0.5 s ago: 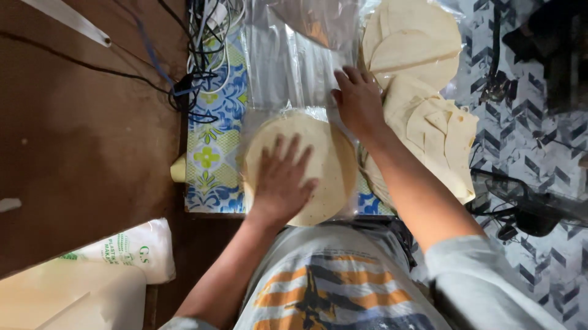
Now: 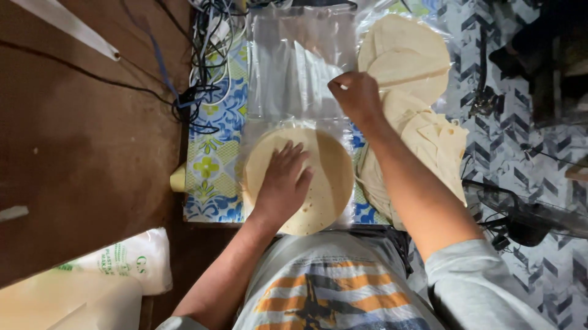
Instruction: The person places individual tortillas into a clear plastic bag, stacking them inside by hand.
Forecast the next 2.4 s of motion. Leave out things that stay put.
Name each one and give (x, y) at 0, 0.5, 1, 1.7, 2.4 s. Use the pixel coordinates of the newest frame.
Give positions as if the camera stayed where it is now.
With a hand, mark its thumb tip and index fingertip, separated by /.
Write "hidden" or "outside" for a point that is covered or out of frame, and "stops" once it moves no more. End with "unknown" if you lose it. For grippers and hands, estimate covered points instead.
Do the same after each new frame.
clear plastic sheet: (301, 73) (330, 137) (304, 162) (297, 179) (298, 176)
left hand: (314, 169)/(310, 153) (308, 148)/(300, 131) (257, 141)/(260, 143) (244, 170)/(249, 182) (247, 175)/(248, 179)
right hand: (330, 86)/(331, 83) (394, 89)/(378, 118) (350, 156)/(355, 140) (339, 180)/(340, 170) (279, 215)/(270, 179)

